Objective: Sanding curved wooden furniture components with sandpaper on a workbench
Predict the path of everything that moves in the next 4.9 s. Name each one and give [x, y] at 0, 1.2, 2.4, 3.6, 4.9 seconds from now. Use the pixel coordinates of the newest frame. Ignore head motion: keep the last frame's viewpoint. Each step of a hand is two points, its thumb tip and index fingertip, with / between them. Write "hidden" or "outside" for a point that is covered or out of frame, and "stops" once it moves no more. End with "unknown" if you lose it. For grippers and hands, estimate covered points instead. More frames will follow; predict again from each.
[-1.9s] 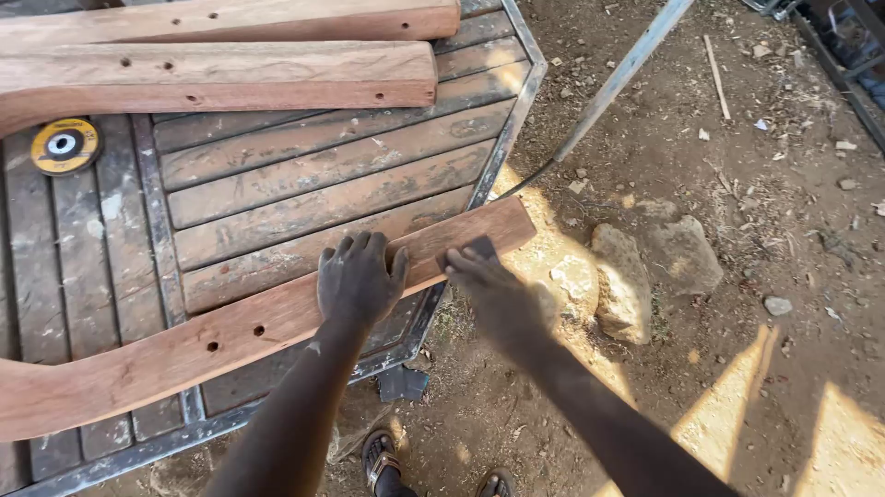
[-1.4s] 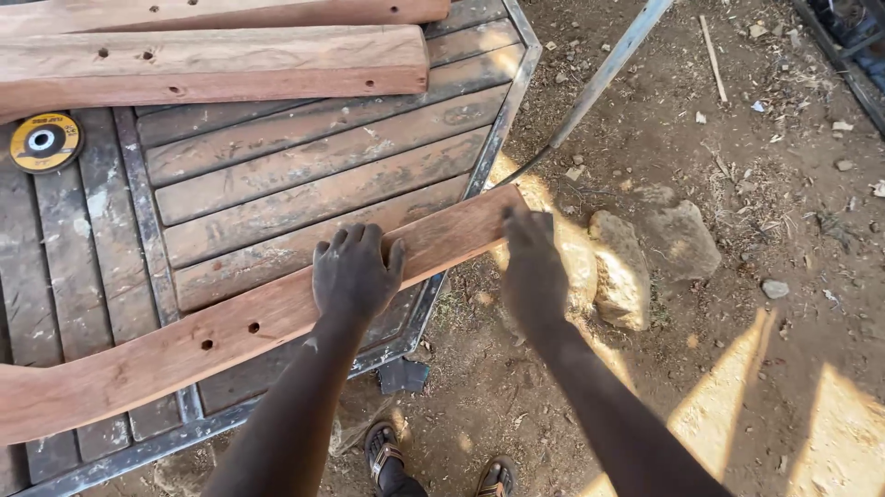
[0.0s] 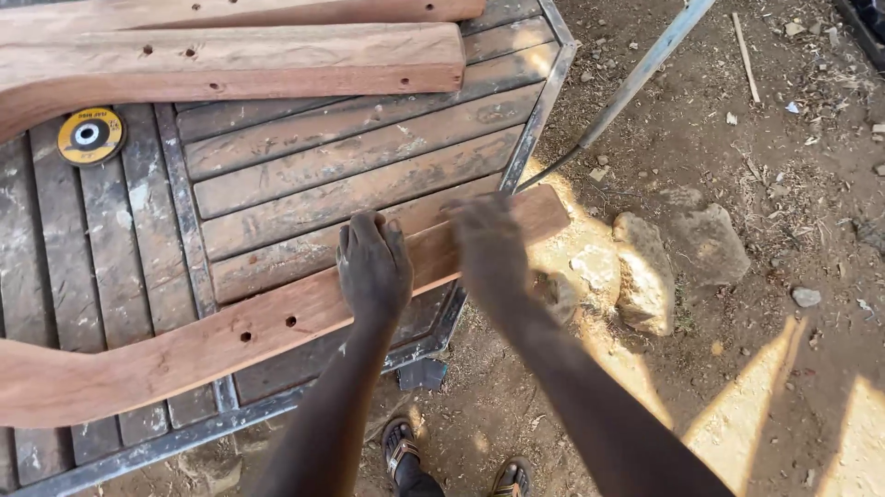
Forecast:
curved wooden furniture piece: [288, 320] [287, 322] [292, 323] [292, 322] [338, 304]
dark sandpaper sheet: [484, 210] [334, 281] [356, 258] [401, 254] [640, 272]
left hand: [394, 225]/[382, 227] [228, 288]/[227, 308] [229, 288]/[232, 306] [229, 287]/[234, 304] [272, 278]/[265, 291]
right hand: [465, 239]/[456, 224] [280, 345]/[277, 308] [345, 295]/[325, 304] [409, 292]/[370, 296] [681, 267]/[669, 262]

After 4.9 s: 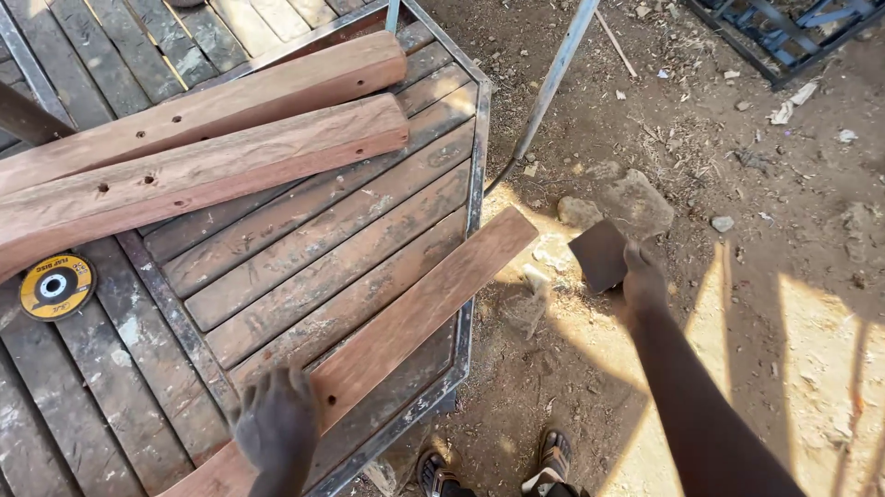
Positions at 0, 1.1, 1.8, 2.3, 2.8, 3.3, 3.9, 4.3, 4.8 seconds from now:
curved wooden furniture piece: [362, 366] [405, 319] [396, 327] [392, 324] [387, 326] [388, 323] [385, 330] [387, 329] [393, 324]
dark sandpaper sheet: [600, 255] [558, 204] [547, 216] [539, 209] [550, 216] [535, 203] [546, 215] [557, 198] [572, 212]
left hand: [299, 364]/[290, 377] [494, 198]/[477, 232] [481, 204]/[472, 231] stops
right hand: [629, 243]/[619, 241] [557, 224]/[548, 202] [553, 243]/[539, 210] [543, 239]/[522, 212] [557, 246]/[529, 220] [539, 233]/[513, 211] [550, 245]/[525, 212] [536, 230]/[512, 198] [558, 245]/[528, 215]

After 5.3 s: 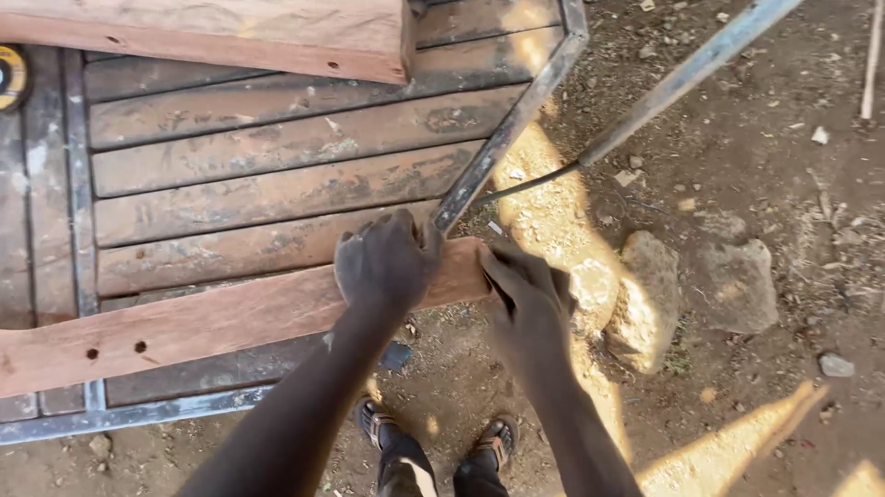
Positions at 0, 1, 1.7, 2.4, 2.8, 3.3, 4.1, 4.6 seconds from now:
curved wooden furniture piece: [194, 326] [216, 324] [257, 317] [260, 318] [262, 321] [287, 314] [302, 303] [313, 301]
dark sandpaper sheet: [539, 279] [499, 296] [511, 302] [506, 283] [489, 306] [481, 316] [474, 332] [471, 335]
left hand: [429, 230]/[412, 251] [425, 227]/[408, 252] [424, 225]/[409, 256] [423, 228]/[407, 257] [456, 240]/[426, 260] [471, 254]/[438, 251] stops
right hand: [497, 302]/[482, 255] [499, 317]/[494, 277] [498, 324]/[487, 276] [498, 314]/[484, 259] [486, 318]/[492, 288] [479, 317]/[496, 289] [462, 318]/[489, 292] [457, 325]/[489, 299]

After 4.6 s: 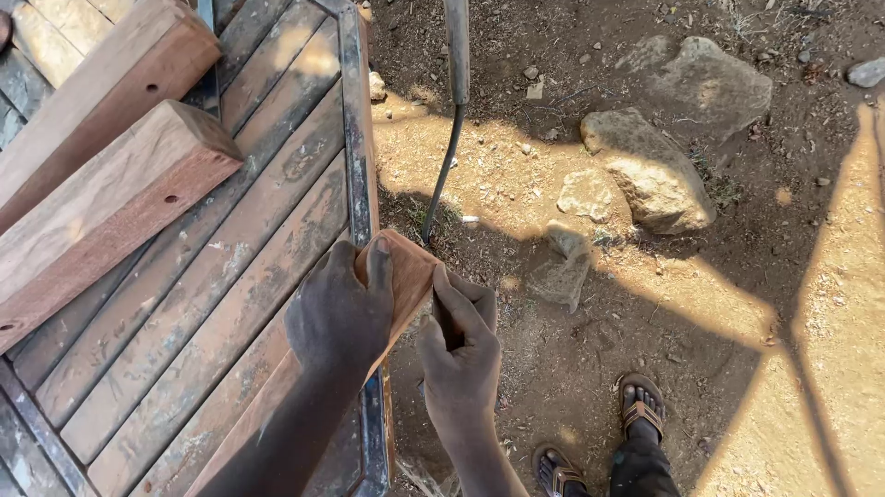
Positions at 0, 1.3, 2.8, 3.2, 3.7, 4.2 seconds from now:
curved wooden furniture piece: [270, 407] [270, 402] outside outside outside outside
dark sandpaper sheet: [451, 318] [448, 312] [469, 281] [471, 266] [471, 257] [469, 251]
left hand: [380, 244]/[363, 276] [377, 240]/[361, 273] [374, 239]/[359, 258] [375, 237]/[360, 265] [380, 234]/[364, 271] [373, 235]/[359, 273]
right hand: [430, 319]/[438, 271] [428, 318]/[439, 264] [471, 305]/[427, 263] [472, 294]/[422, 258] [463, 294]/[424, 248] [462, 289]/[426, 246]

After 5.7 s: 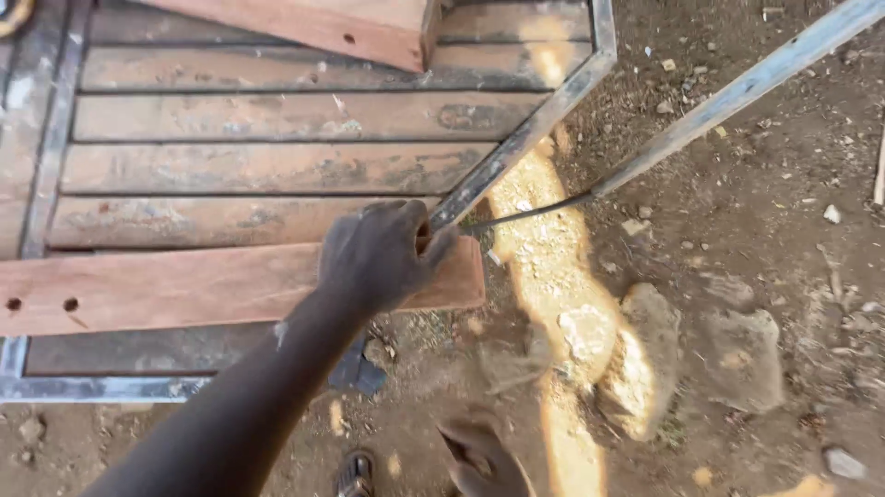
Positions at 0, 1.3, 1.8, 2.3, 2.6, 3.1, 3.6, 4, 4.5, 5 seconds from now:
curved wooden furniture piece: [173, 287] [168, 292] [148, 263] [182, 220] [189, 206] [172, 193] [167, 188] [165, 184] [162, 184] [156, 195]
dark sandpaper sheet: [463, 445] hidden hidden [504, 492] [520, 336] [510, 291] [528, 275] [537, 273] [532, 253] [536, 272]
left hand: [455, 230]/[422, 243] [502, 314]/[480, 243] [495, 281]/[483, 232] [506, 202]/[463, 212] [493, 171]/[444, 192] [494, 177]/[440, 198] [490, 176]/[443, 195] [491, 173]/[446, 197] stops

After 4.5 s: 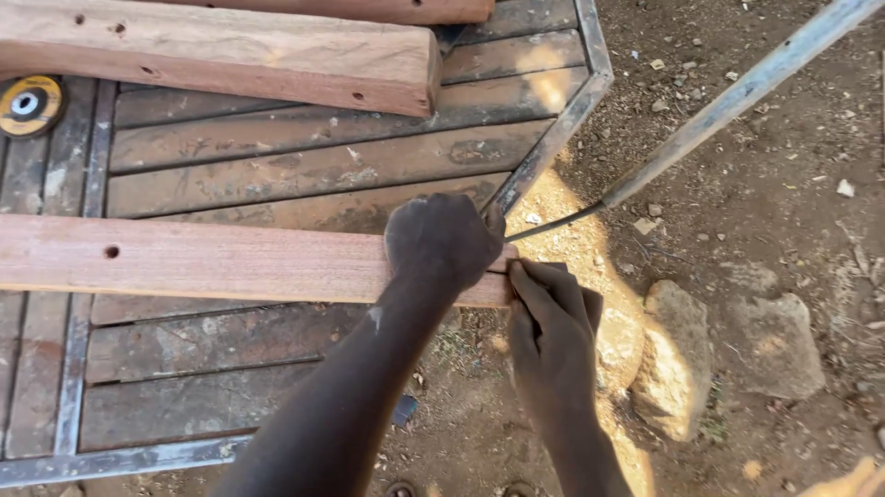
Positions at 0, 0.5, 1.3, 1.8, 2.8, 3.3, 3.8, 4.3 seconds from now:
dark sandpaper sheet: [553, 282] [559, 299] [560, 305] [560, 266] [562, 308] [573, 280] [569, 281] [563, 309]
right hand: [516, 310]/[512, 273] [519, 317]/[513, 278] [520, 319]/[513, 274] [520, 296]/[514, 251] [521, 323]/[513, 286] [522, 302]/[515, 262] [522, 297]/[515, 257] [520, 327]/[515, 281]

